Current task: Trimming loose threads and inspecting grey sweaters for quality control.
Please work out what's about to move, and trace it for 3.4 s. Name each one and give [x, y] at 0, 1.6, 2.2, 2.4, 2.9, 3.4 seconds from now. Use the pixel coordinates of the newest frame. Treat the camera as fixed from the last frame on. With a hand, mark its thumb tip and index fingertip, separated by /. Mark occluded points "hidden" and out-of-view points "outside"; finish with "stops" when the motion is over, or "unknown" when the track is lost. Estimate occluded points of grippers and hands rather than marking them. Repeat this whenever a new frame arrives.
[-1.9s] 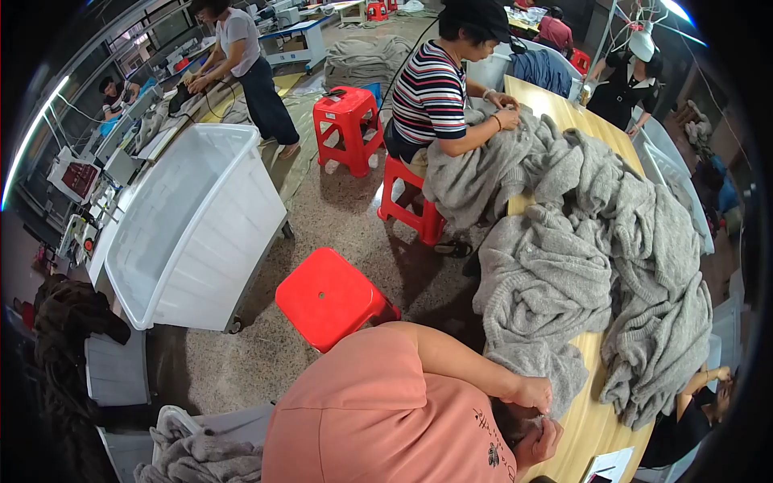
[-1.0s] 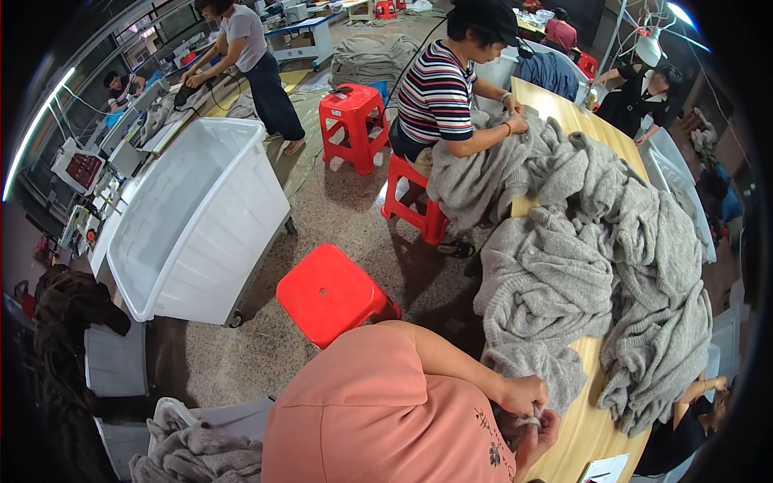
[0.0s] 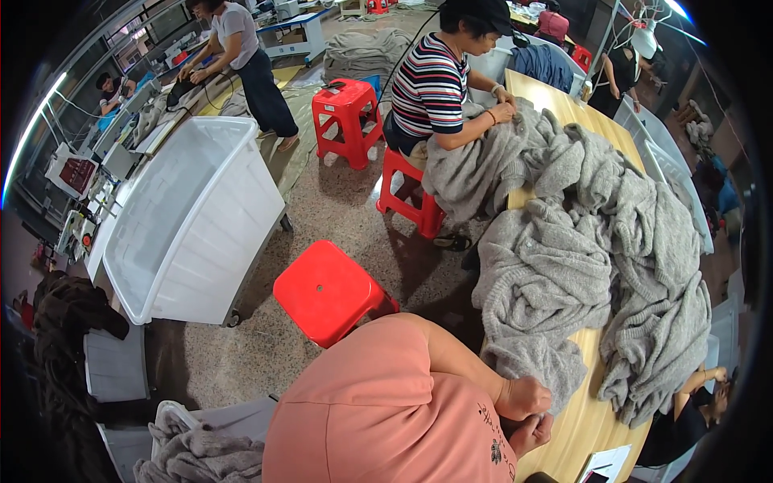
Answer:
grey knit sweater: [543, 368] [556, 383] [551, 420] [545, 430] [541, 412] [544, 406]
left hand: [531, 412]/[533, 409] [552, 379]/[551, 375] [593, 392]/[591, 394] [596, 388]/[594, 390] [580, 361]/[579, 362] [561, 374]/[559, 377]
right hand: [534, 418]/[531, 422] [514, 429]/[528, 418] [499, 478]/[514, 478] outside [494, 454]/[517, 451] [518, 436]/[534, 446]

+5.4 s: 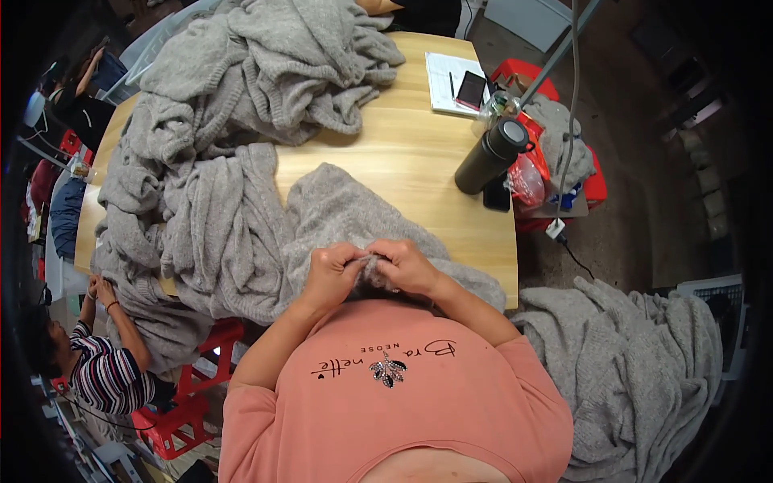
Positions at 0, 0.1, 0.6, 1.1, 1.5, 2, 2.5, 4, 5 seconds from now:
grey knit sweater: [356, 226] [357, 228] [341, 238] [322, 235] [335, 233] [345, 232] [348, 231] [349, 228] [326, 235]
left hand: [364, 264]/[365, 259] [364, 267]/[366, 262] [360, 261]/[365, 258] [366, 258]/[371, 254] [369, 259]/[374, 252] [363, 258]/[360, 258] [372, 258]/[373, 262] [359, 251]/[358, 259] [379, 270]/[376, 271]
right hand: [379, 265]/[372, 256] [378, 268]/[375, 265] [382, 262]/[387, 263] [391, 255]/[386, 261] [393, 252]/[387, 250] [389, 265]/[383, 255] [391, 264]/[383, 254] [387, 263]/[382, 257] [386, 260]/[386, 256]

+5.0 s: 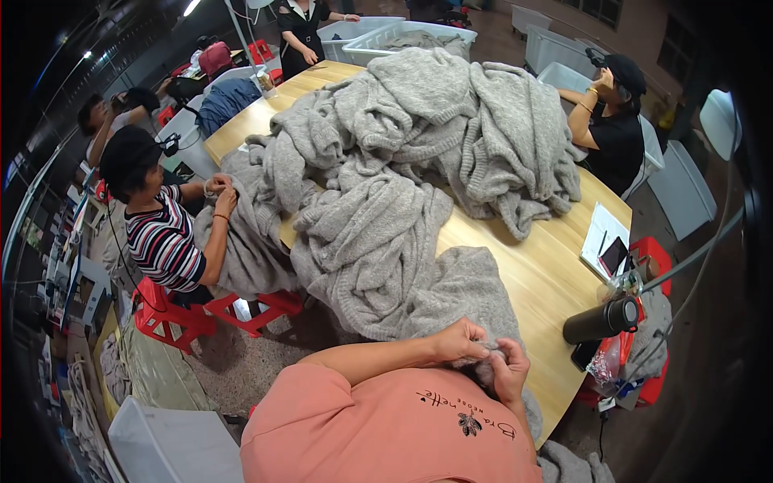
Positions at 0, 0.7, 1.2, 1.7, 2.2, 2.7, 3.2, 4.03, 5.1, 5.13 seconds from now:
grey knit sweater: [465, 304] [463, 305] [475, 307] [482, 315] [481, 314] [487, 315] [492, 313] [483, 322] [493, 324] [493, 326]
left hand: [485, 356]/[483, 355] [491, 352]/[486, 356] [469, 343]/[471, 342] [470, 356]/[475, 352] [466, 354]/[469, 350] [473, 349]/[480, 347] [478, 347]/[488, 341] [468, 331]/[468, 330] [480, 305]/[485, 305] [481, 302]/[486, 301]
right hand: [492, 351]/[494, 348] [491, 362]/[492, 358] [475, 350]/[482, 347] [477, 367]/[479, 357] [478, 360]/[479, 355] [480, 358]/[486, 359] [492, 352]/[498, 346] [522, 342]/[527, 336] [490, 374]/[501, 368] [487, 373]/[499, 369]

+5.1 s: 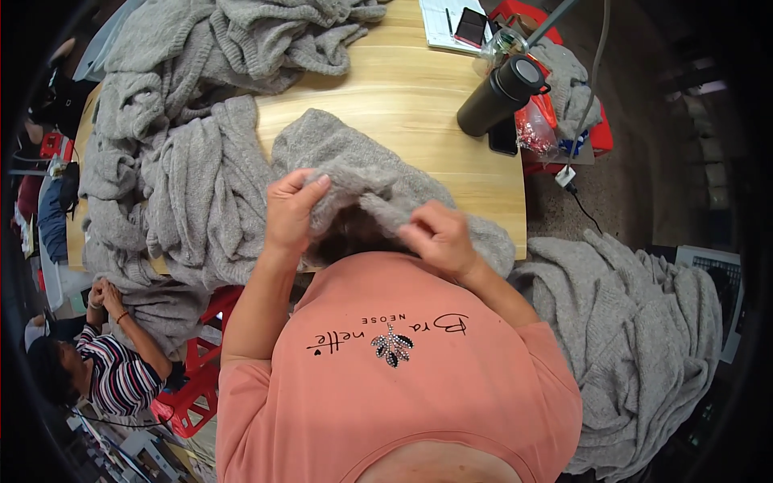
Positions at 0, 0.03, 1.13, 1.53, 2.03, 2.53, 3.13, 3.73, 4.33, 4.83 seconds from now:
grey knit sweater: [362, 187] [364, 188] [345, 195] [348, 180] [336, 187] [335, 181] [317, 188] [318, 190] [314, 187] [321, 187]
left hand: [327, 182]/[334, 176] [325, 178]/[331, 172] [360, 233]/[360, 230] [359, 206]/[360, 206] [363, 197]/[364, 191] [365, 194]/[366, 187] [378, 203]/[377, 209] [379, 206]/[379, 210] [373, 216]/[374, 213] [363, 225]/[364, 220]
right hand: [407, 236]/[414, 221] [404, 235]/[412, 223] [365, 230]/[366, 228] [383, 203]/[387, 194] [413, 201]/[418, 191] [434, 189]/[425, 181] [389, 223]/[380, 219] [390, 220]/[382, 218] [383, 217]/[380, 214] [380, 222]/[376, 217]

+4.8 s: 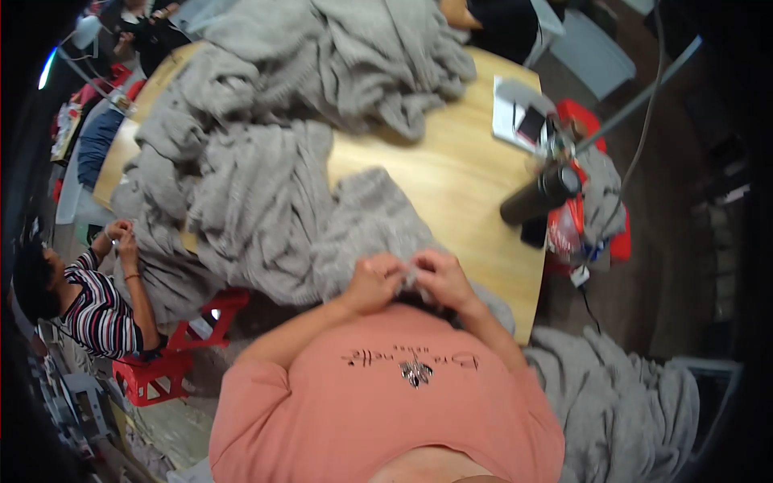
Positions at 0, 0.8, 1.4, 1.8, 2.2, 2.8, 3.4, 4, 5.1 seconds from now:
grey knit sweater: [377, 232] [399, 238] [408, 249] [424, 272] [476, 322] [693, 300] outside [612, 418] [627, 471]
left hand: [401, 276]/[404, 272] [403, 265]/[409, 262] [396, 247]/[401, 237] [420, 315]/[436, 316] [499, 322]/[534, 278] unknown
right hand: [417, 277]/[415, 272] [419, 266]/[420, 266] [440, 305]/[438, 302] [421, 291]/[433, 265] [396, 318]/[416, 288] [489, 426]/[491, 413] outside outside/[514, 476] outside

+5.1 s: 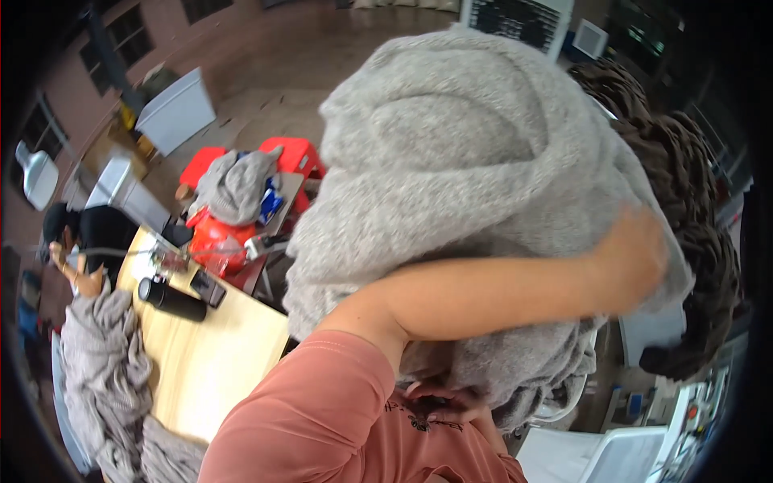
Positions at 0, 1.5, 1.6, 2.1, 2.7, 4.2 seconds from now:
grey knit sweater: [172, 453] [191, 429] [201, 426] [179, 435] [161, 436] [185, 425]
left hand: [633, 285]/[646, 247] [217, 443]/[201, 438] [216, 460]/[192, 460] [141, 473]/[135, 466] [183, 431]/[164, 424] [139, 428]/[128, 425]
right hand: [424, 418]/[408, 397] [246, 426]/[223, 418] [252, 417]/[228, 411] [217, 410]/[210, 404] [187, 426]/[174, 422] [181, 356]/[176, 350]

